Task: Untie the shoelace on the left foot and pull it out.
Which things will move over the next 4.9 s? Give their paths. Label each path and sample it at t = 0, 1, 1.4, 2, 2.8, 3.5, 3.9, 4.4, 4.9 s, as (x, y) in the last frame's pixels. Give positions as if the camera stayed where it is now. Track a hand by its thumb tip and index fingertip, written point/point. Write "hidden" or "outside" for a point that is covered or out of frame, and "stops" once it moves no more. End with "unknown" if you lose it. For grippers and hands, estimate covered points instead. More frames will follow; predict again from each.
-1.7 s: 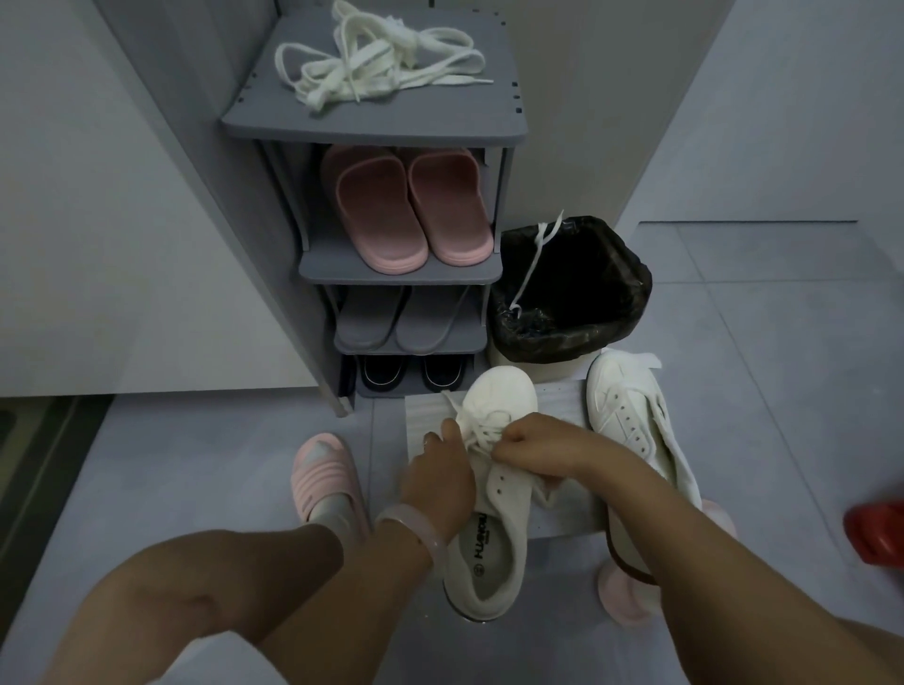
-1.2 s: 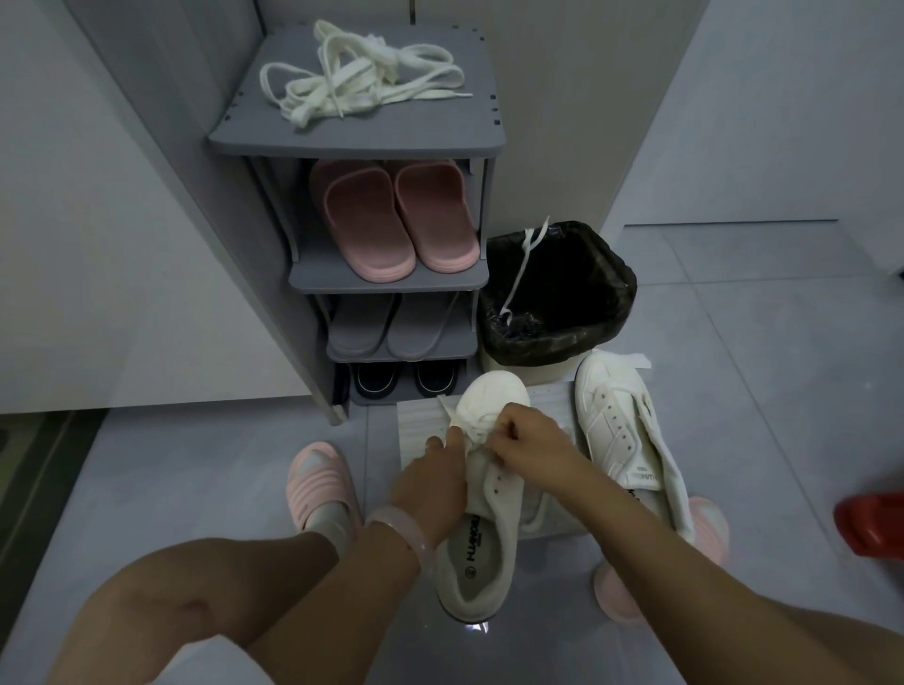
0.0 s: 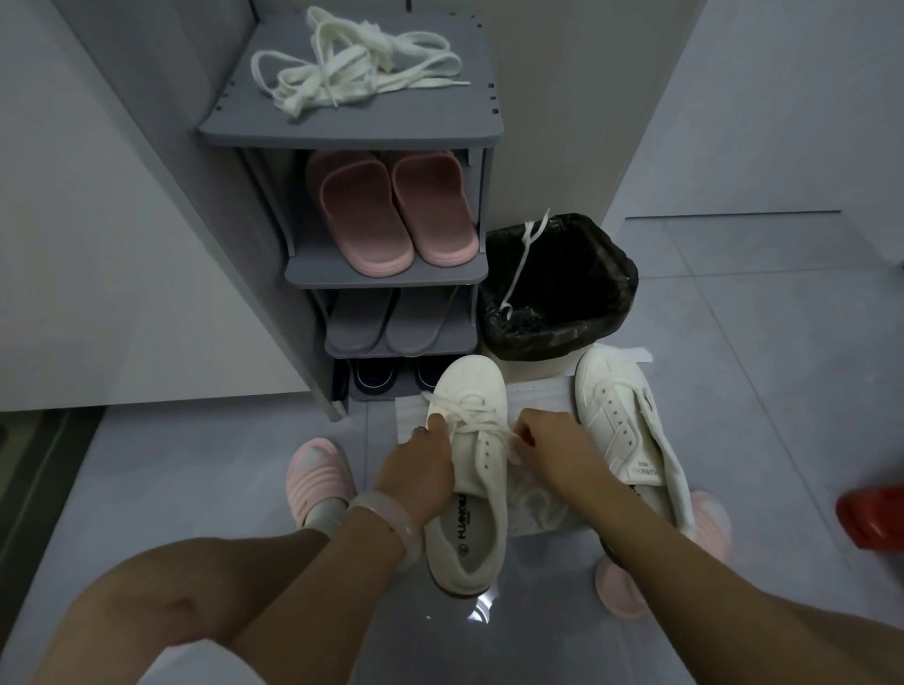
thin white shoelace: (477, 421) (490, 424) (492, 423) (495, 422) (512, 428) (485, 420) (470, 412) (474, 408) (479, 414)
left hand: (434, 445)/(439, 425) (463, 448)/(448, 450) (455, 440)/(438, 469) (452, 424)/(433, 457) (481, 413)/(469, 435) (449, 377)/(460, 411) (412, 385)/(416, 376) (418, 324)/(428, 334) (447, 405)/(449, 414)
right hand: (515, 430)/(520, 435) (552, 396)/(542, 367) (572, 416)/(569, 407) (579, 386)/(577, 386) (424, 604)/(456, 519) (427, 529)/(442, 455) (426, 529)/(443, 455) (430, 580)/(463, 523) (431, 574)/(464, 520)

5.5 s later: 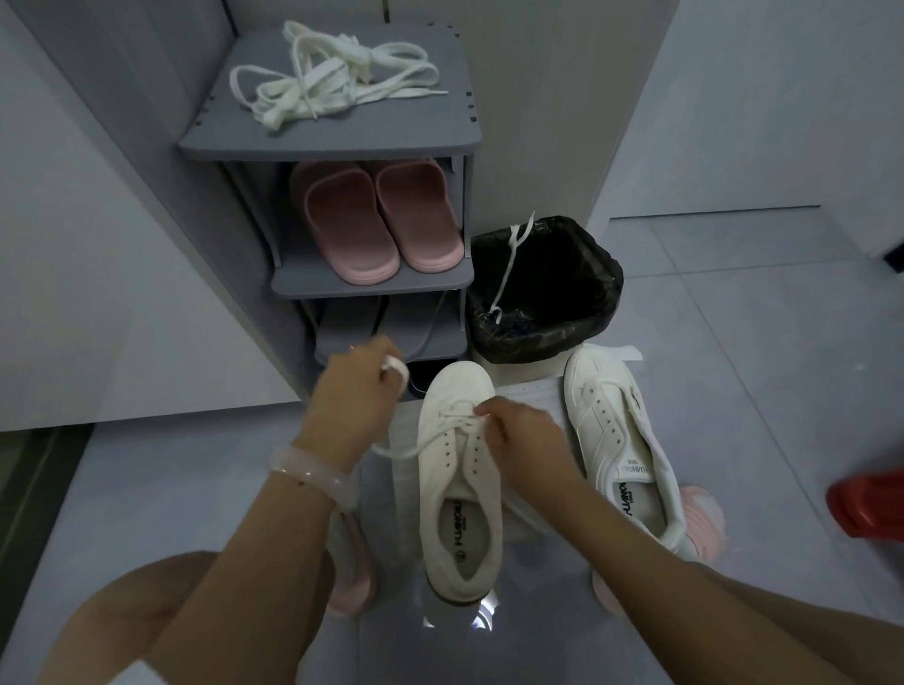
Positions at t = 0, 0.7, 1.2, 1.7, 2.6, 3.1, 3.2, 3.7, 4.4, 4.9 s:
thin white shoelace: (449, 427) (451, 422) (465, 431) (479, 424) (473, 432) (468, 430) (468, 428) (482, 429) (503, 427) (513, 416)
left hand: (385, 364)/(396, 363) (465, 467)/(440, 454) (430, 462)/(422, 436) (434, 464)/(431, 441) (443, 458)/(425, 451) (463, 448)/(431, 462) (458, 447)/(443, 443) (454, 442)/(448, 434) (459, 437)/(451, 422) (465, 425)/(458, 408)
right hand: (488, 407)/(474, 391) (469, 416)/(475, 417) (485, 428)/(521, 437) (510, 386)/(515, 404) (503, 430)/(504, 423) (512, 464)/(507, 438) (508, 462)/(505, 440) (523, 447)/(507, 413) (551, 386)/(553, 371) (469, 501)/(476, 476)

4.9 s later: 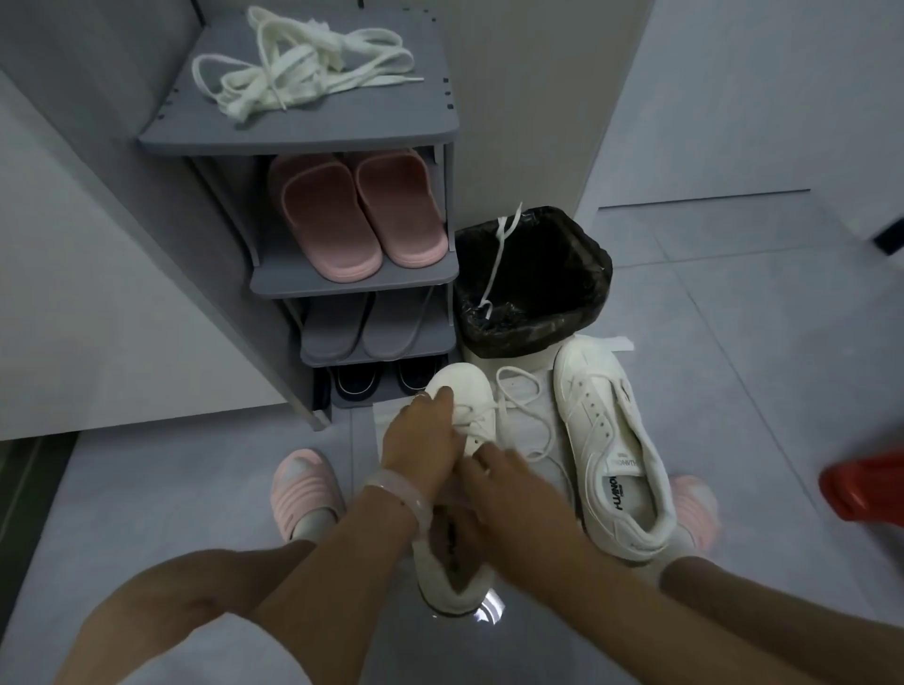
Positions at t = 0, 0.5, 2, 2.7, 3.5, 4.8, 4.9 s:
white sneaker: (456, 489) (468, 474) (462, 475) (458, 480) (461, 489) stops
thin white shoelace: (501, 412) (500, 416) (477, 413) (448, 418) (450, 421) (484, 381) (486, 387)
left hand: (452, 422)/(445, 406) (444, 407)/(451, 420) (444, 409)/(428, 411) (334, 243)/(348, 255) (467, 455)/(462, 416) (442, 367)/(457, 387) (431, 364)/(444, 364)
right hand: (456, 501)/(464, 475) (410, 563)/(428, 459) (409, 559)/(430, 465) (409, 559)/(425, 466) (467, 406)/(469, 398) (536, 325)/(516, 291) (542, 363)/(515, 336)

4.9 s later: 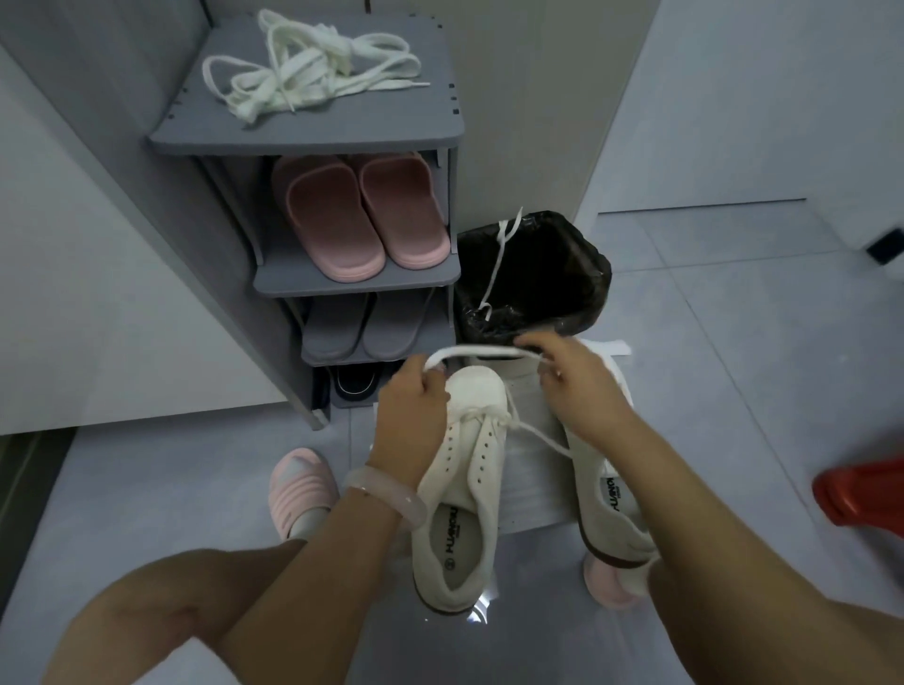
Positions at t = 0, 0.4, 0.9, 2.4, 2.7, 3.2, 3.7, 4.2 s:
thin white shoelace: (487, 388) (485, 410) (477, 416) (487, 419) (517, 418) (536, 395) (495, 423) (473, 399)
left hand: (433, 365)/(446, 365) (486, 439)/(474, 435) (487, 457)/(471, 434) (481, 459)/(469, 441) (479, 461)/(467, 446) (471, 420)/(460, 427) (441, 400)/(442, 406) (429, 369)/(412, 334)
right hand: (542, 366)/(516, 338) (504, 422)/(516, 445) (494, 405)/(510, 433) (500, 420)/(516, 440) (537, 356)/(540, 373) (559, 334)/(550, 362) (435, 496)/(443, 432) (442, 493)/(449, 435)

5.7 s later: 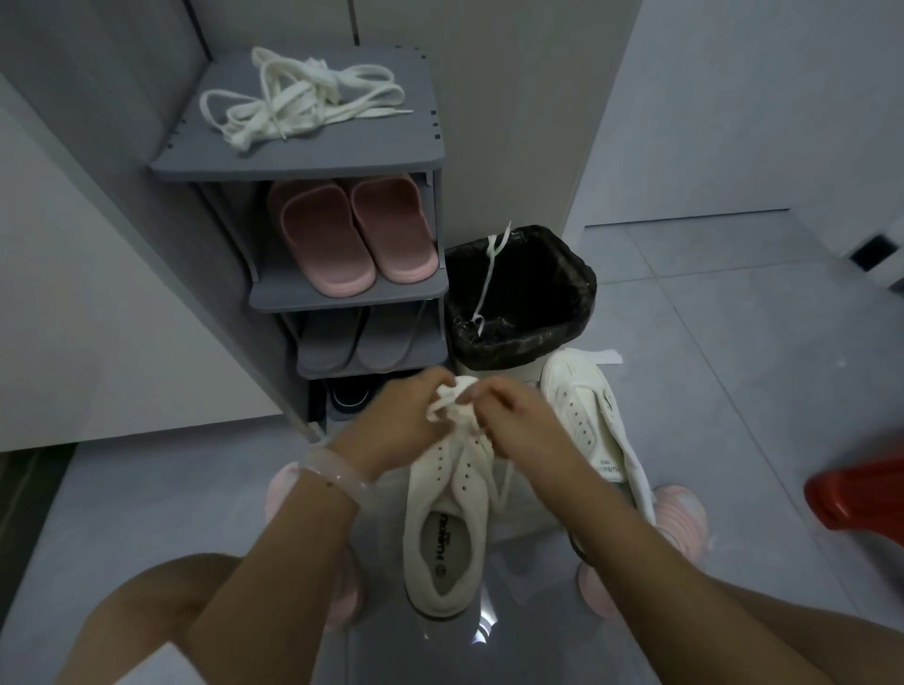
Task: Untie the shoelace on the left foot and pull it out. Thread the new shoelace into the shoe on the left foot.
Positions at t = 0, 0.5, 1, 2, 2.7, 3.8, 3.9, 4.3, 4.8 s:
white sneaker: (449, 497) (449, 497) (449, 497) (453, 498) (433, 482) stops
thin white shoelace: (456, 410) (476, 381) (508, 335) (500, 320) stops
wide flat white shoelace: (297, 96) (297, 96) (297, 96) (297, 96) (276, 103) (308, 352) (319, 375) (411, 359) (464, 357)
left hand: (459, 417)/(464, 387) (462, 363)/(495, 372) (414, 395)/(424, 348) (432, 478)/(426, 425) (367, 355)/(374, 318) (267, 246)/(302, 237) (289, 257)/(310, 258) (383, 298)/(422, 336) (414, 383)/(429, 329)
right hand: (478, 393)/(455, 405) (456, 433)/(455, 345) (490, 332)/(485, 338) (612, 441)/(616, 393) (288, 107)/(268, 70) (275, 510)/(293, 529) (313, 520)/(315, 547) (414, 362)/(381, 396) (534, 310)/(517, 315)

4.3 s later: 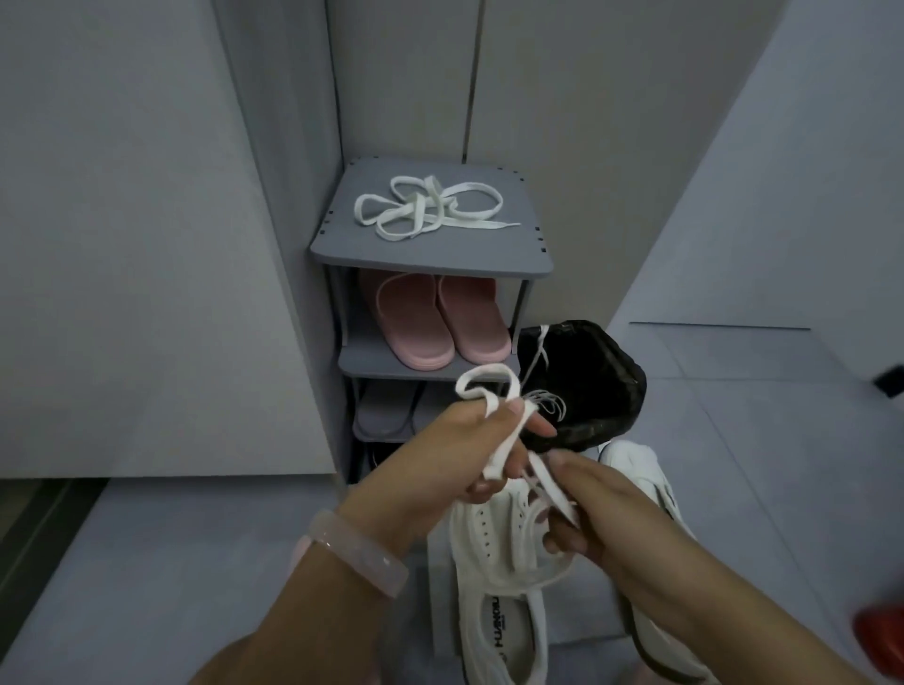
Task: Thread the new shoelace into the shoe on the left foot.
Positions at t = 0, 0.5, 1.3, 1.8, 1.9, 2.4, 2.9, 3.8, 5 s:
wide flat white shoelace: (516, 445) (552, 446) (574, 435) (580, 426) (581, 425) (595, 473) (597, 468) (594, 538) (582, 347)
left hand: (519, 391)/(554, 431) (518, 468)/(532, 418) (540, 413)/(505, 447) (594, 436)/(582, 420) (584, 430)/(588, 416) (590, 411)/(611, 427) (643, 444)/(657, 466) (525, 419)/(550, 434) (481, 342)/(494, 326)
right hand: (535, 452)/(508, 481) (632, 413)/(616, 416) (644, 405)/(634, 405) (603, 420)/(581, 423) (608, 417)/(586, 420) (691, 399)/(684, 398) (595, 418)/(572, 468) (625, 526)/(639, 563) (640, 345)/(618, 367)

